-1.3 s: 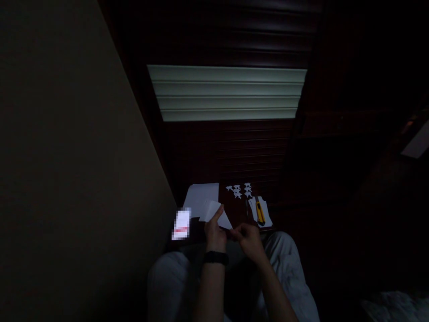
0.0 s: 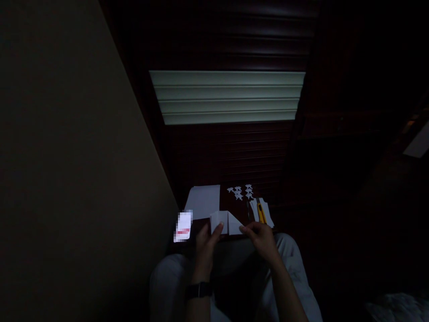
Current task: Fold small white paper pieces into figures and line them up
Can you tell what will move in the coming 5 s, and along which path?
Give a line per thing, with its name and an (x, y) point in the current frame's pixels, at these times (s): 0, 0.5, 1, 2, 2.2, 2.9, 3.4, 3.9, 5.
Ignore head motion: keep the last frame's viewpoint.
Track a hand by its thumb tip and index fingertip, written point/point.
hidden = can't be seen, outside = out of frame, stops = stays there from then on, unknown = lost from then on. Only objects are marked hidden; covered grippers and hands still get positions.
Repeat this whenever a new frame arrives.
creased white paper piece: (226, 224) (227, 222) (230, 224) (231, 224) (231, 228) (238, 243) (245, 248) (250, 247) (223, 191)
left hand: (221, 224)/(218, 218) (224, 222)/(224, 224) (225, 223)/(224, 224) (227, 229)/(229, 229) (224, 227)/(227, 227) (227, 226)/(228, 230) (232, 229)/(233, 230) (230, 231)/(232, 226) (221, 183)/(221, 187)
right hand: (244, 227)/(244, 231) (233, 234)/(235, 215) (247, 221)/(243, 213) (244, 237)/(242, 233) (245, 234)/(243, 235) (242, 236)/(238, 230) (244, 237)/(240, 230) (251, 236)/(244, 225) (229, 189)/(227, 184)

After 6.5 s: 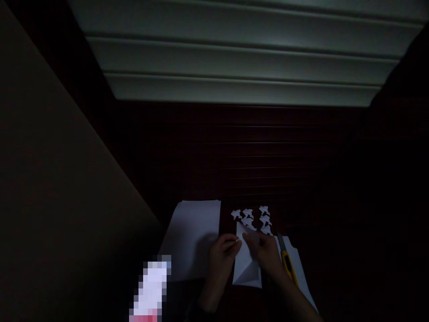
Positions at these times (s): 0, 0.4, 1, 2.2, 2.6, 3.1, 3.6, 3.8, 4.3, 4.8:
creased white paper piece: (247, 259) (238, 247) (234, 250) (243, 246) (239, 249) (237, 250) (240, 254) (240, 259) (237, 262) (239, 259)
left hand: (241, 242)/(239, 240) (233, 236)/(232, 234) (228, 232)/(230, 238) (239, 237)/(238, 246) (230, 233)/(232, 237) (231, 233)/(234, 235) (237, 243)/(234, 238) (239, 245)/(241, 244) (236, 246)/(240, 242) (239, 244)/(241, 242)
right hand: (247, 235)/(245, 240) (249, 235)/(243, 224) (241, 239)/(238, 229) (250, 242)/(243, 231) (246, 240)/(241, 235) (245, 239)/(244, 224) (252, 241)/(253, 251) (254, 244)/(249, 244) (262, 242)/(257, 245) (255, 241)/(252, 235)

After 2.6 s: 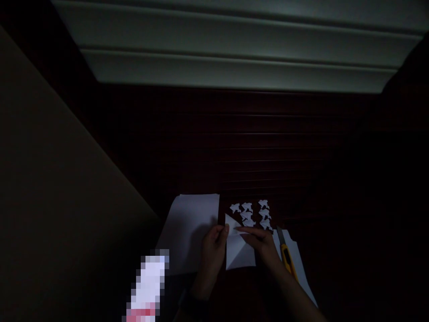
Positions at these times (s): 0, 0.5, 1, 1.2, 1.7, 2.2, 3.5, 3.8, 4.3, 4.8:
creased white paper piece: (237, 245) (235, 246) (238, 250) (238, 255) (236, 259) (238, 255) (239, 268) (238, 268) (242, 271) (246, 268)
left hand: (228, 228)/(230, 232) (229, 228)/(232, 231) (235, 239)/(233, 233) (238, 241)/(239, 240) (235, 242)/(239, 238) (238, 240)/(239, 238) (245, 244)/(244, 249) (244, 242)/(242, 249) (246, 243)/(243, 253) (247, 245)/(244, 253)
right hand: (245, 236)/(239, 230) (244, 234)/(243, 219) (251, 236)/(253, 247) (253, 240)/(248, 240) (262, 238)/(256, 240) (254, 237)/(251, 231) (248, 234)/(251, 241) (244, 237)/(248, 242) (247, 232)/(256, 241) (255, 221)/(251, 234)

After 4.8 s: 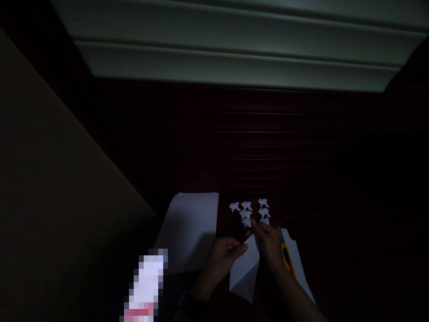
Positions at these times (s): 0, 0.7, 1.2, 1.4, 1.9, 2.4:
creased white paper piece: (245, 267) (240, 246) (240, 254) (244, 252) (248, 255) (256, 263)
left hand: (247, 244)/(244, 253) (230, 230)/(233, 225) (234, 235)/(233, 223) (230, 231)/(231, 229) (232, 243)/(234, 237) (230, 241)/(234, 236)
right hand: (255, 221)/(251, 233) (243, 241)/(241, 224) (241, 241)/(238, 241) (245, 240)/(240, 237) (249, 245)/(243, 241) (252, 246)/(244, 239)

